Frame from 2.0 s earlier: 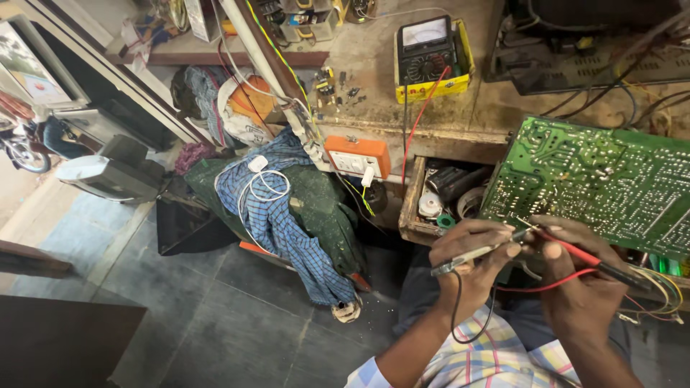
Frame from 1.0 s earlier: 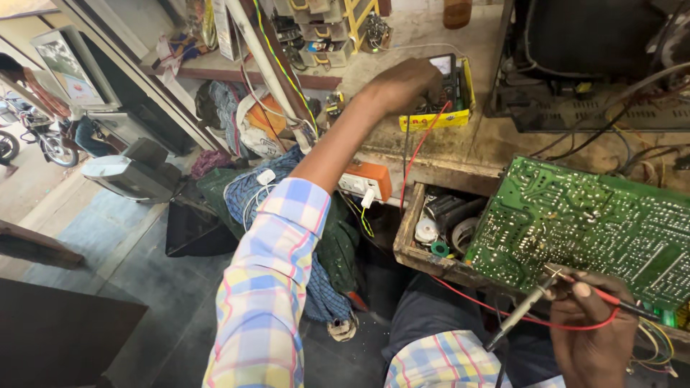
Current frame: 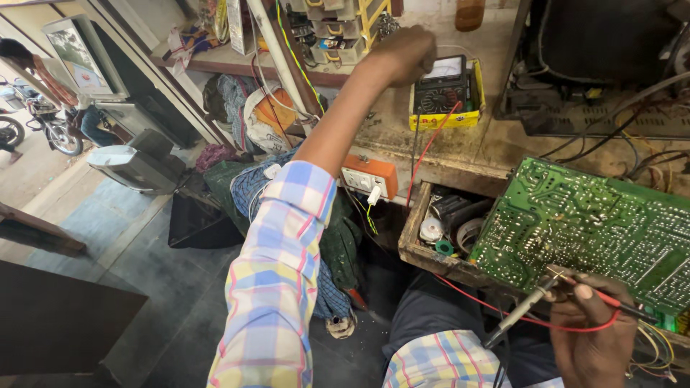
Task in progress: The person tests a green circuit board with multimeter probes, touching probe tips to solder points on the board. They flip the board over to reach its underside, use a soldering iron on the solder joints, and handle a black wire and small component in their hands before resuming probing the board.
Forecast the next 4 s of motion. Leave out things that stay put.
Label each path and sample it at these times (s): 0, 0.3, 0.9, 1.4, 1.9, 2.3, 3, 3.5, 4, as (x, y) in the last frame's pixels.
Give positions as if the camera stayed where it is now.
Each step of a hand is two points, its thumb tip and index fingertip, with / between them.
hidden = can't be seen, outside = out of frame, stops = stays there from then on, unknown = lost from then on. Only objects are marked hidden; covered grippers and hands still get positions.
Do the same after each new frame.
red multimeter probe: (604, 296) (601, 301) (600, 302) (597, 300) (597, 299) (594, 300) (557, 295) (528, 281) (525, 279)
grey multimeter probe with black lead: (521, 309) (517, 314) (515, 315) (512, 314) (511, 314) (507, 312) (436, 259) (440, 263) (444, 263)
left hand: (428, 68)/(436, 72) (428, 102)/(423, 92) (419, 94)/(430, 92) (421, 98)/(428, 92) (422, 99)/(427, 92) (437, 112)/(439, 95) (456, 264)/(457, 242) (469, 255)/(466, 241) (470, 254)/(468, 240)
right hand: (580, 295)/(585, 294) (577, 298)/(581, 294) (574, 300)/(578, 296) (572, 298)/(574, 294) (571, 298)/(573, 295) (570, 296)/(572, 294) (528, 267)/(534, 264) (505, 256)/(508, 250) (504, 255)/(505, 247)

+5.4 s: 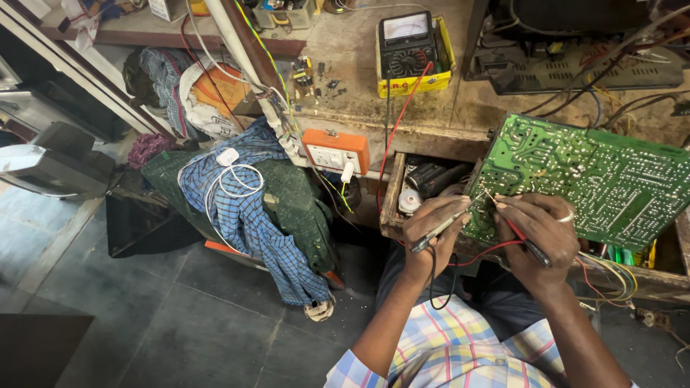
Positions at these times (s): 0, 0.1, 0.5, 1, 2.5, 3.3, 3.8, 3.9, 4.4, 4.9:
red multimeter probe: (521, 233) (521, 234) (519, 235) (520, 235) (522, 244) stops

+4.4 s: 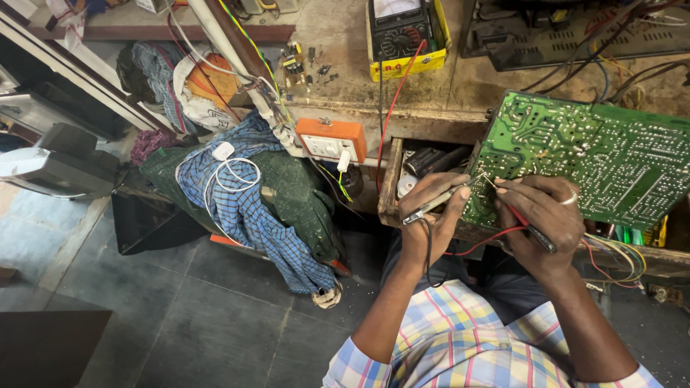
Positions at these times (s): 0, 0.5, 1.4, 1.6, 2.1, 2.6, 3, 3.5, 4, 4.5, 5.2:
green circuit board: (581, 161) (581, 161) (581, 161) (581, 161) (581, 161) (581, 161) (602, 169) (595, 178) (648, 261) (629, 245) (617, 265)
red multimeter probe: (523, 219) (524, 218) (523, 218) (524, 220) (523, 219) (500, 292) (535, 304) hidden hidden hidden hidden
grey multimeter probe with black lead: (433, 204) (434, 201) (432, 206) (432, 206) (432, 206) (439, 256) hidden hidden hidden hidden hidden
left hand: (465, 190)/(466, 177) (466, 188)/(466, 175) (462, 194)/(464, 181) (463, 194)/(464, 181) (462, 195)/(463, 183) (459, 257)/(464, 238) (460, 208)/(451, 182) (476, 202)/(474, 174) (607, 348)/(588, 266) outside (673, 351)/(689, 279)
right hand: (501, 199)/(501, 192) (500, 199)/(500, 189) (500, 199)/(502, 187) (499, 199)/(502, 187) (499, 200)/(501, 189) (526, 286)/(496, 257) outside (657, 192)/outside (659, 239)/(616, 218) (610, 317)/(571, 291) (548, 294)/(517, 270)

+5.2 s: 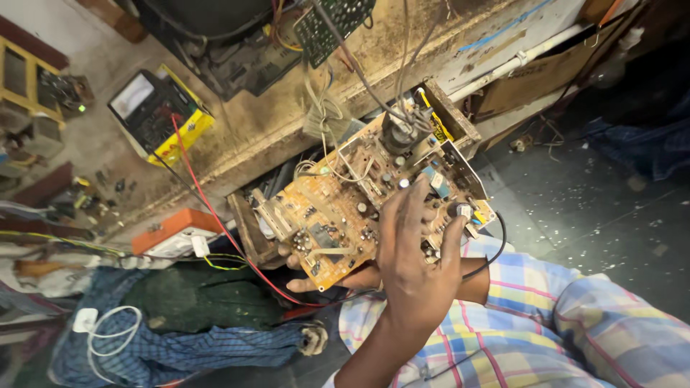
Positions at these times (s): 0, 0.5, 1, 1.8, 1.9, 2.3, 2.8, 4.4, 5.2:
green circuit board: (372, 205) (386, 202) (389, 205) (330, 213) (330, 207) (352, 154) (354, 155) (348, 164) (346, 163)
left hand: (458, 223)/(422, 177) (446, 222)/(412, 177) (444, 223)/(429, 201) (300, 247)/(298, 218) (298, 236)/(295, 211) (297, 189)/(313, 168) (336, 192)/(318, 173) (296, 198)/(311, 173) (297, 198)/(311, 175)
right hand: (411, 222)/(388, 218) (411, 222)/(387, 216) (393, 214)/(370, 206) (358, 168)/(366, 133) (362, 163)/(371, 126) (393, 132)/(407, 88) (410, 116)/(418, 82) outside outside

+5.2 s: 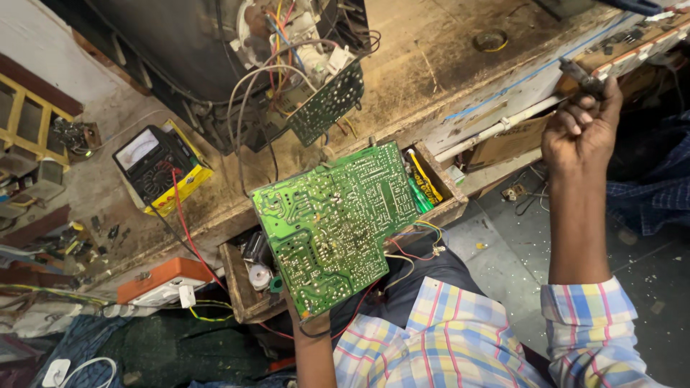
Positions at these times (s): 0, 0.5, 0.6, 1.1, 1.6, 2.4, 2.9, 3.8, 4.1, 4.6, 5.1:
green circuit board: (334, 224) (334, 224) (335, 225) (340, 225) (360, 205) (348, 208) (348, 208) (346, 207) (348, 207) stops
black-handled soldering iron: (585, 80) (586, 55) (574, 35) (549, 24) (492, 102) (397, 231) (393, 239) stops
left hand: (285, 255)/(301, 231) (285, 256)/(300, 231) (285, 256)/(301, 231) (286, 251)/(297, 226) (304, 260)/(307, 231) (320, 276)/(302, 234) (324, 276)/(305, 232) (319, 270)/(303, 232) (316, 265)/(304, 230) (310, 258)/(306, 227) (299, 255)/(306, 226)
right hand: (620, 75)/(590, 78) (624, 46)/(613, 57) (601, 35)/(602, 39) (581, 17)/(570, 31) (456, 122)/(448, 132) (424, 229)/(420, 226) (416, 236)/(411, 226) (403, 238)/(404, 229) (405, 227)/(404, 222) (404, 234)/(404, 226) (404, 234)/(403, 224)

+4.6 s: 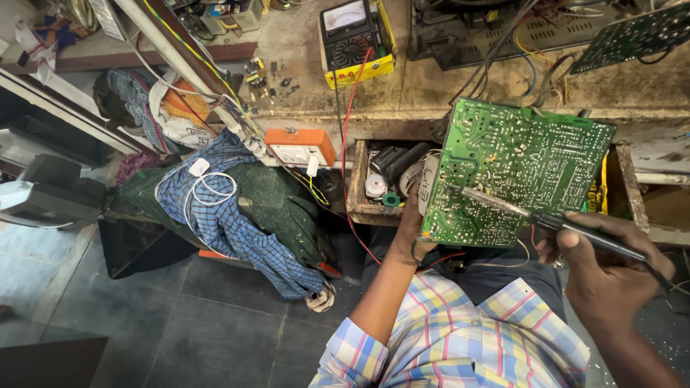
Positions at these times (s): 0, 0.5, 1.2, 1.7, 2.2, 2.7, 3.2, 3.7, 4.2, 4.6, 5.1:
green circuit board: (511, 171) (512, 171) (514, 170) (514, 171) (514, 172) (515, 171) (515, 171) (515, 171) (514, 171) (514, 172) (497, 182)
black-handled soldering iron: (549, 221) (547, 220) (549, 220) (550, 222) (549, 224) (551, 221) (551, 219) (552, 218) (554, 218) (554, 218) outside
left hand: (438, 199)/(445, 170) (429, 190)/(446, 169) (447, 208)/(443, 166) (430, 195)/(443, 165) (441, 210)/(439, 172) (446, 229)/(439, 169) (454, 218)/(442, 167) (454, 216)/(442, 168) (452, 213)/(445, 168) (437, 199)/(446, 167) (456, 209)/(432, 172)
right hand: (567, 227)/(567, 221) (568, 226)/(568, 218) (571, 226)/(571, 216) (572, 227)/(572, 218) (570, 228)/(572, 220) (574, 228)/(574, 221) (574, 224)/(576, 219) (575, 223)/(577, 215) (579, 221)/(578, 216) (580, 221)/(577, 217) outside

